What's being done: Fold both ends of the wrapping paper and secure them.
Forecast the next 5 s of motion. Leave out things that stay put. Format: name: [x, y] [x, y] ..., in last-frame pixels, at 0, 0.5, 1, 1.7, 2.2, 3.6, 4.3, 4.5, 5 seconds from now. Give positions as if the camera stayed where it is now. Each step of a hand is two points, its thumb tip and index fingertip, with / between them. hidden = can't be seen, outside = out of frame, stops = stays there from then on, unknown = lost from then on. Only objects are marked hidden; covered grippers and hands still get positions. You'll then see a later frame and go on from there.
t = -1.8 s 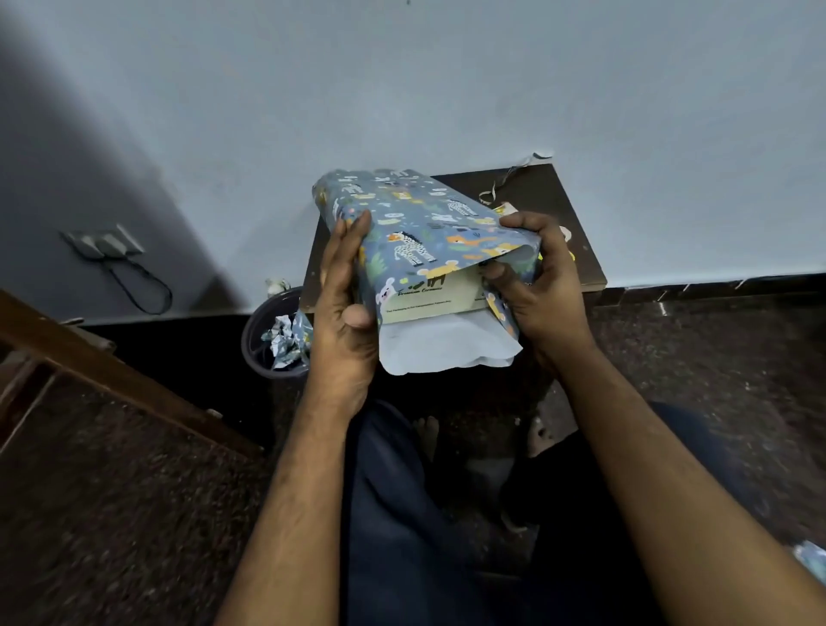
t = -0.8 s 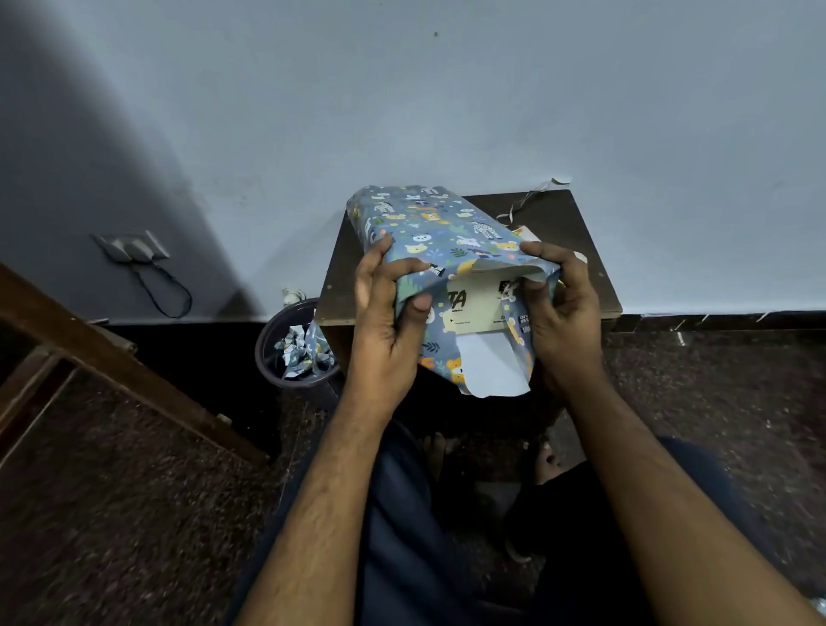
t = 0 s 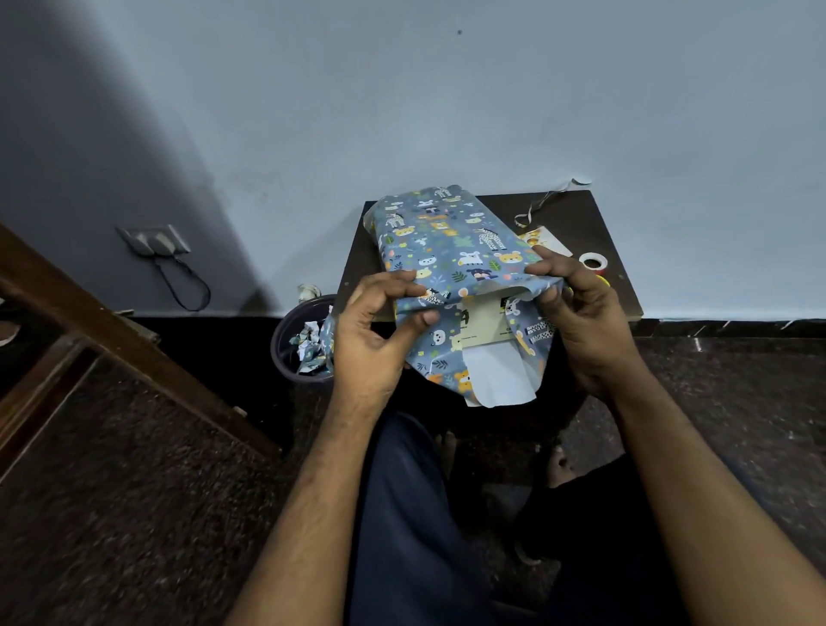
box wrapped in blue animal-print paper: [454, 268] [456, 261] [442, 258] [450, 259] [444, 262] [455, 170] [447, 180] [443, 184] [432, 178]
left hand: [433, 314]/[421, 294] [448, 305]/[434, 287] [409, 306]/[399, 285] [411, 309]/[415, 287] [404, 317]/[417, 295] [408, 209]/[359, 68] [417, 199]/[407, 117] [409, 200]/[405, 123] [419, 175]/[387, 141]
right hand: [537, 284]/[529, 270] [501, 296]/[527, 263] [526, 290]/[521, 261] [504, 301]/[532, 246] [528, 297]/[506, 272] [589, 59]/[584, 25] [597, 166]/[616, 72] [601, 156]/[587, 106] [571, 118]/[554, 146]

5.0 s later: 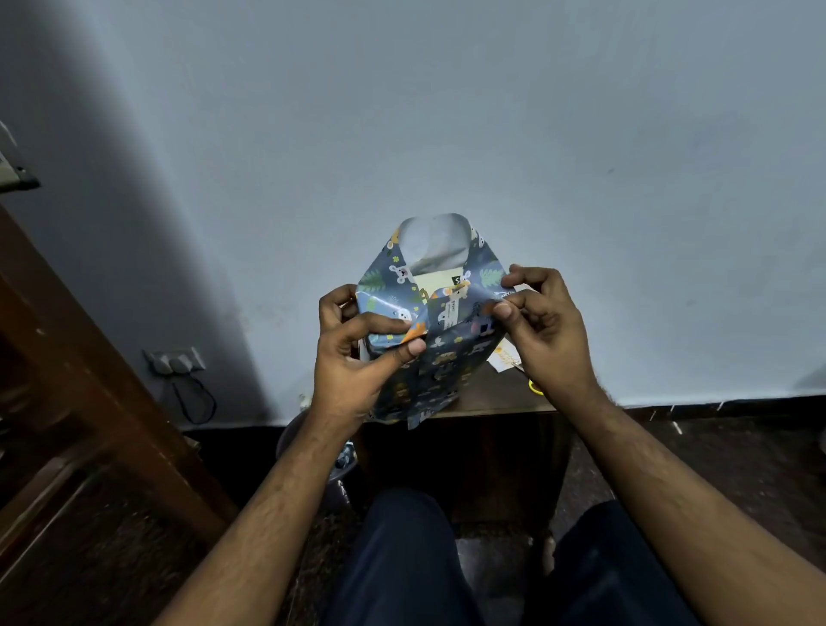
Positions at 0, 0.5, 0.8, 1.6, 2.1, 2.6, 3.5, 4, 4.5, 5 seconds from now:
box wrapped in blue animal-print paper: [430, 336] [430, 339] [430, 343] [426, 349] [424, 350] [406, 343] [411, 339] [404, 331] [402, 335] [406, 338]
left hand: [425, 338]/[409, 324] [410, 319]/[390, 303] [409, 326]/[358, 285] [438, 368]/[389, 279] [441, 373]/[413, 310] [412, 351]/[378, 285] [426, 355]/[380, 276] [412, 339]/[363, 270] [429, 348]/[380, 274] [430, 342]/[413, 314]
right hand: [495, 304]/[489, 317] [487, 298]/[482, 311] [486, 298]/[483, 311] [438, 294]/[473, 309] [438, 299]/[465, 285] [470, 300]/[484, 298] [476, 274]/[486, 287] [469, 312]/[447, 297] [422, 346]/[409, 288] [439, 336]/[437, 291]

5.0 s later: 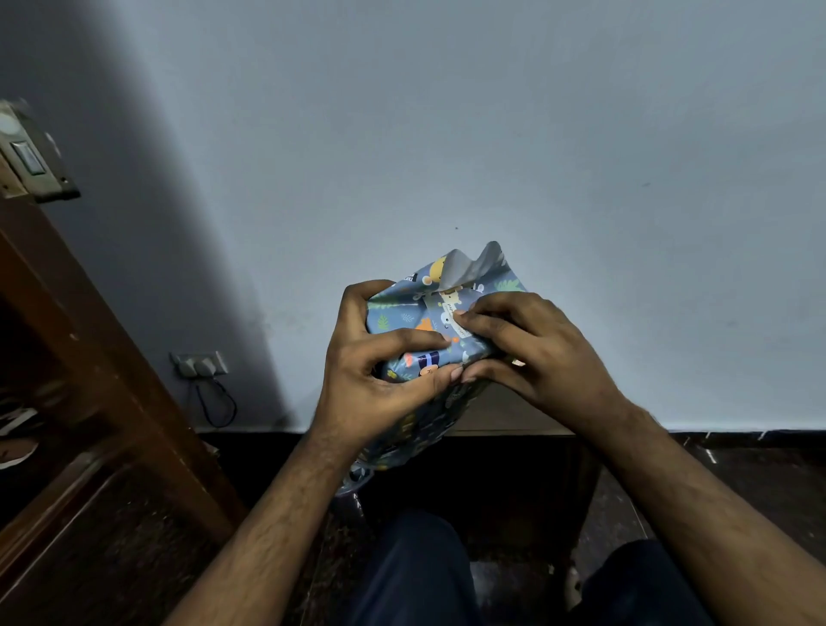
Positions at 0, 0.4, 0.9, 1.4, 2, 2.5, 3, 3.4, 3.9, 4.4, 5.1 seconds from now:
box wrapped in blue animal-print paper: [432, 359] [428, 359] [436, 353] [441, 339] [435, 346] [443, 337] [447, 336] [439, 335] [440, 335] [441, 338] [433, 335]
left hand: [457, 364]/[440, 335] [449, 362]/[430, 335] [458, 367]/[442, 337] [451, 369]/[438, 347] [462, 375]/[439, 336] [449, 377]/[420, 299] [445, 377]/[400, 271] [444, 378]/[405, 290] [445, 377]/[393, 275] [437, 386]/[396, 279] [417, 377]/[366, 282]
right hand: [467, 358]/[466, 310] [486, 334]/[480, 312] [480, 295]/[498, 231] [479, 299]/[470, 261] [508, 316]/[494, 300] [482, 301]/[487, 250] [480, 305]/[478, 262] [480, 305]/[483, 249] [477, 314]/[488, 269] [475, 319]/[487, 274] [501, 293]/[480, 265]

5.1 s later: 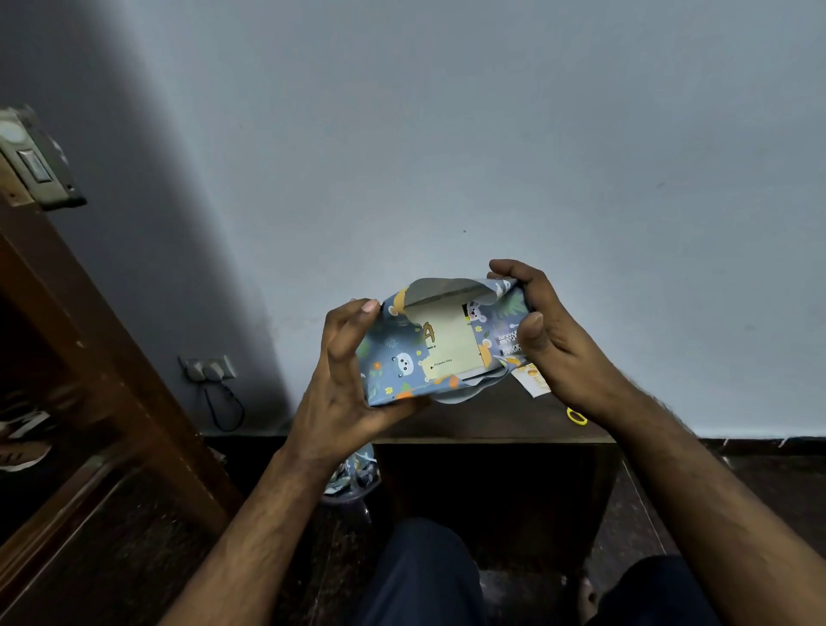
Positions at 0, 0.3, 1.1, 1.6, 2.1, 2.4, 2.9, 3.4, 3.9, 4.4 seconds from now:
left hand: [426, 388]/[372, 291] [425, 390]/[383, 302] [427, 396]/[362, 278] [437, 396]/[386, 295] [443, 403]/[422, 319] [449, 396]/[445, 348] [442, 391]/[432, 341] [436, 388]/[419, 346] [437, 380]/[430, 338] [439, 386]/[434, 362]
right hand: [512, 301]/[490, 271] [490, 328]/[491, 277] [479, 345]/[490, 287] [486, 320]/[497, 287] [490, 323]/[493, 301] [488, 330]/[492, 310] [502, 326]/[489, 316] [505, 318]/[481, 311] [514, 319]/[472, 315] [476, 364]/[475, 344]

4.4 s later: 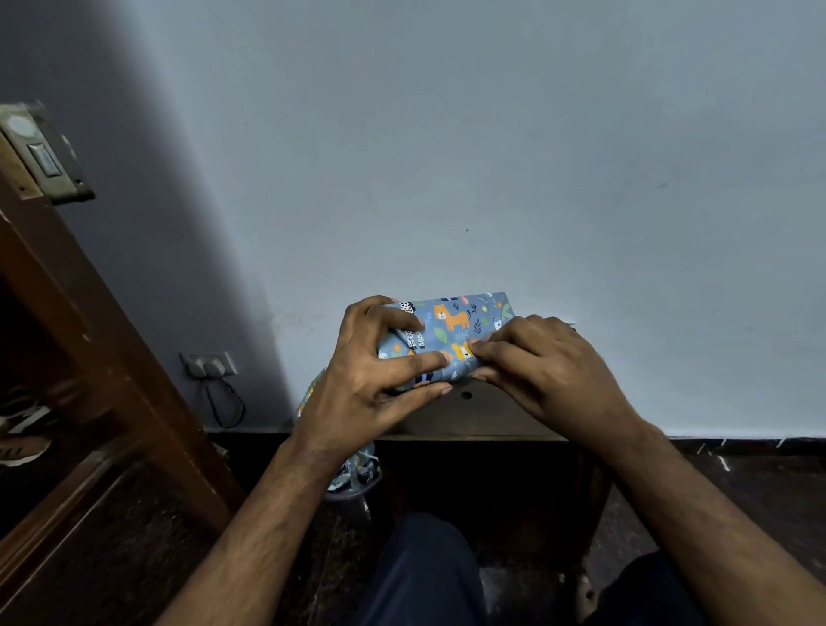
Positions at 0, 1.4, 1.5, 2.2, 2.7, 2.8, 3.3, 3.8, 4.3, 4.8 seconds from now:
box wrapped in blue animal-print paper: [432, 343] [451, 371] [455, 381] [433, 377] [428, 377] [428, 378] [430, 376] [428, 376] [432, 364] [432, 365]
left hand: [445, 381]/[440, 358] [546, 427]/[520, 366] [543, 416]/[524, 372] [512, 376]/[500, 369] [509, 380]/[510, 375] [512, 381]/[511, 375] [510, 381]/[512, 373] [524, 412]/[511, 380] [500, 409]/[501, 380] [507, 393]/[501, 381]
right hand: [481, 360]/[480, 340] [518, 368]/[548, 378] [521, 371]/[547, 384] [504, 375]/[517, 380] [505, 378]/[508, 371] [506, 382]/[509, 373] [510, 382]/[508, 360] [529, 378]/[511, 362] [526, 387]/[513, 370] [502, 371]/[506, 373]

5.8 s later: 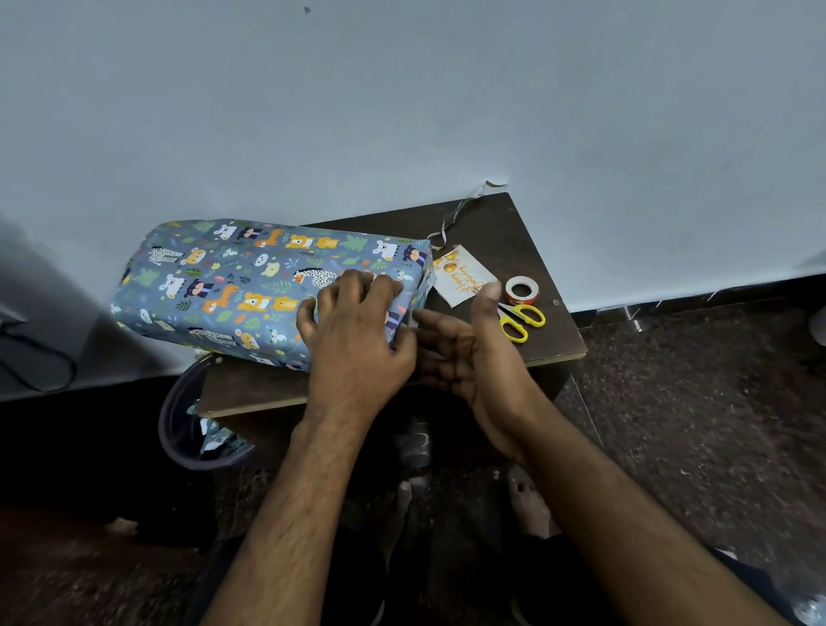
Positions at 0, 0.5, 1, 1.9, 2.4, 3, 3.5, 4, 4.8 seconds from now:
small red and white tape roll: [521, 290] [518, 289] [519, 276] [451, 300] [427, 292] [419, 287] [409, 290] [403, 294] [402, 298]
left hand: [402, 328]/[397, 295] [415, 330]/[394, 296] [426, 333]/[393, 292] [462, 325]/[445, 271] [438, 309]/[416, 268] [438, 303]/[412, 270] [442, 304]/[399, 294] [439, 301]/[395, 292] [433, 301]/[398, 298]
right hand: [487, 289]/[404, 312] [525, 292]/[523, 287] [516, 285]/[519, 284] [465, 286]/[449, 292] [449, 287]/[431, 291] [447, 284]/[416, 288] [436, 288]/[416, 287] [431, 295]/[427, 277] [429, 298]/[427, 288]

